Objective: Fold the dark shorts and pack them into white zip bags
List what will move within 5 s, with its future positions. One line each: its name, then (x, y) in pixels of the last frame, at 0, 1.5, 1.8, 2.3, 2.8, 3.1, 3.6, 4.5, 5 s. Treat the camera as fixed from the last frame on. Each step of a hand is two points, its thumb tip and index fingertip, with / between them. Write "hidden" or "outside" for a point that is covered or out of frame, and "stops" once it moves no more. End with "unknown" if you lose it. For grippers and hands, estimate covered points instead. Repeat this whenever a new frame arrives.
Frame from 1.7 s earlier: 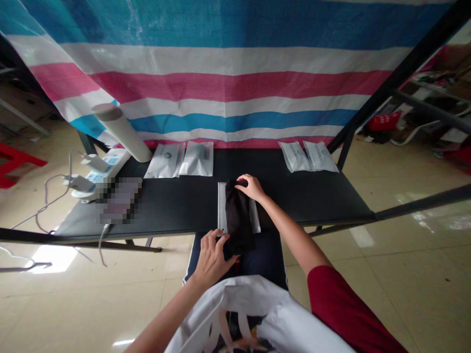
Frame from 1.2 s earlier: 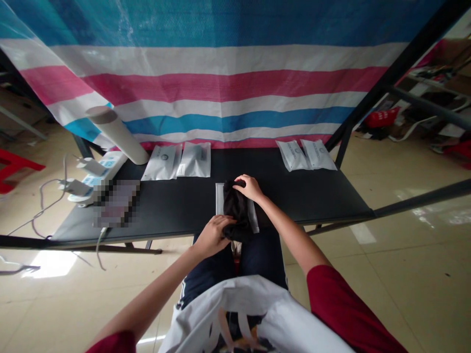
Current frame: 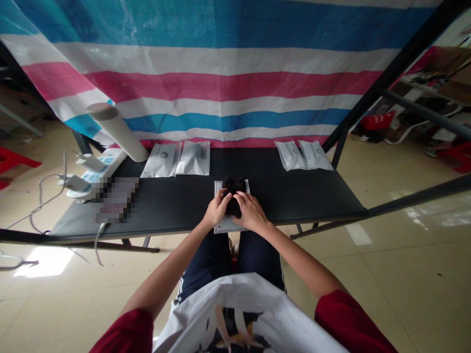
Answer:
dark shorts: (234, 196) (234, 194) (239, 188) (258, 195) (246, 199) hidden hidden hidden hidden
white zip bag: (231, 222) (231, 222) (231, 222) (229, 203) (232, 195) (234, 201) (235, 202) (241, 208) (295, 154)
right hand: (236, 215)/(231, 197) (236, 196)/(235, 186) (242, 191)/(240, 188) (261, 190)/(256, 193) (246, 199)/(248, 200) (243, 192)/(245, 199) (251, 194)/(252, 199) (249, 184)/(254, 187) (301, 158)/(301, 159)

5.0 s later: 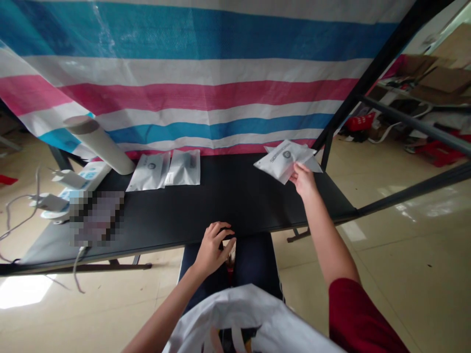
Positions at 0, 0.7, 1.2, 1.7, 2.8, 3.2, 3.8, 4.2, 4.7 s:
white zip bag: (284, 160) (291, 152) stops
white zip bag: (183, 168) (183, 168) (210, 193) (219, 219) (220, 210) (222, 212) (222, 212) (223, 216) (223, 216)
dark shorts: hidden hidden hidden hidden hidden hidden (257, 201) (227, 207) (229, 199)
left hand: (234, 240)/(236, 236) (197, 190)/(194, 179) (217, 208)/(213, 191) (228, 189)/(226, 190) (226, 189)/(222, 180) (222, 201)/(221, 190) (230, 206)/(223, 193) (213, 209)/(203, 192) (208, 206)/(211, 196)
right hand: (291, 163)/(291, 163) (287, 181)/(286, 185) (287, 182)/(285, 187) (235, 187)/(236, 194) (245, 213)/(243, 212) (221, 204)/(225, 206) (259, 192)/(258, 196) (247, 199)/(247, 198) (249, 202)/(249, 198)

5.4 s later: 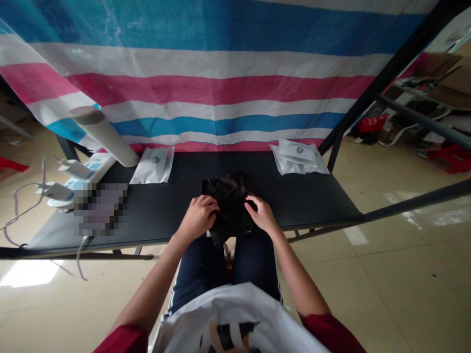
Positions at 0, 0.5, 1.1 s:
dark shorts: (230, 205) (222, 199) (222, 200)
left hand: (211, 213)/(216, 211) (208, 205)/(200, 192) (197, 219)/(187, 196)
right hand: (247, 203)/(245, 200) (235, 217)/(245, 195) (284, 207)/(290, 196)

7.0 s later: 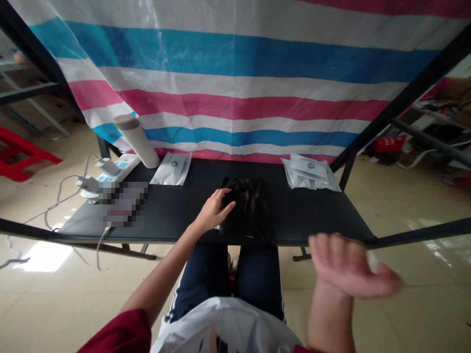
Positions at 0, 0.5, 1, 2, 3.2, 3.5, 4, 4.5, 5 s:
dark shorts: (246, 208) (237, 213) (237, 203) (236, 199) (236, 212) (239, 202) (238, 217) (237, 215) (238, 208)
left hand: (237, 205)/(235, 192) (214, 246)/(225, 228) (215, 211)/(211, 218) (218, 205)/(215, 196) (219, 213)/(215, 202) (225, 205)/(219, 201) (245, 251)/(243, 237) (233, 243)/(239, 235) (239, 212)/(232, 200)

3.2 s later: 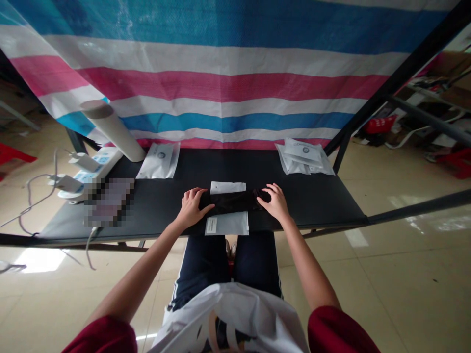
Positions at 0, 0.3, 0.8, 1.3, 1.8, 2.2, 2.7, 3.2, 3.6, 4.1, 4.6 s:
white zip bag: (227, 216) (227, 216) (227, 216) (227, 216) (227, 216) (227, 216) (227, 216) (227, 216) (230, 201) (224, 199) (231, 202)
dark shorts: (231, 202) (233, 192) (233, 207) (232, 205) (233, 199) (232, 198) (234, 187) (229, 187) (242, 184) (252, 196) (250, 197)
left hand: (214, 204)/(209, 194) (219, 196)/(213, 193) (241, 240)/(239, 227) (229, 234)/(235, 225) (233, 203)/(226, 190) (231, 218)/(236, 205) (231, 183)/(227, 178) (240, 199)/(238, 200) (253, 209)/(242, 206) (237, 197)/(237, 201) (243, 203)/(243, 208)
right hand: (259, 197)/(261, 192) (260, 185)/(258, 182) (229, 180)/(224, 177) (229, 183)/(225, 181) (229, 183)/(225, 180) (228, 183)/(225, 180) (232, 170)/(227, 180) (227, 187)/(227, 182) (242, 186)/(243, 183) (255, 189)/(249, 194) (243, 186)/(243, 190)

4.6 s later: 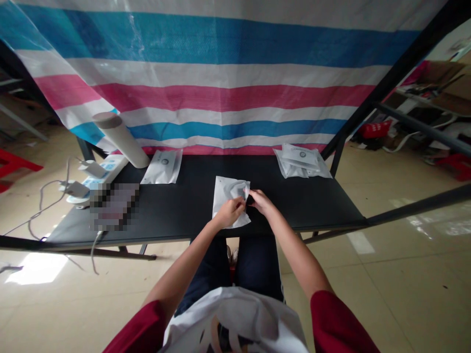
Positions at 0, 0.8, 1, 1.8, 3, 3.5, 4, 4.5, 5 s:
white zip bag: (231, 201) (226, 199) (225, 201) (229, 204) (326, 199) (331, 199) stops
white zip bag: (163, 167) (163, 167) (163, 167) (163, 167) (163, 167) (166, 165) (228, 213) (229, 217) (226, 212)
left hand: (243, 205)/(243, 211) (241, 208)/(239, 206) (244, 218)/(241, 208) (247, 221)/(250, 223) (183, 215)/(183, 210) (174, 167)/(167, 157) (239, 225)/(234, 206) (236, 186)/(236, 189) (237, 185)/(237, 187)
right hand: (243, 190)/(243, 194) (245, 195)/(240, 197) (245, 196)/(241, 200) (246, 204)/(250, 201) (333, 191)/(340, 185) (284, 206)/(286, 200) (281, 204)/(282, 200) (238, 187)/(239, 192) (243, 226)/(242, 232)

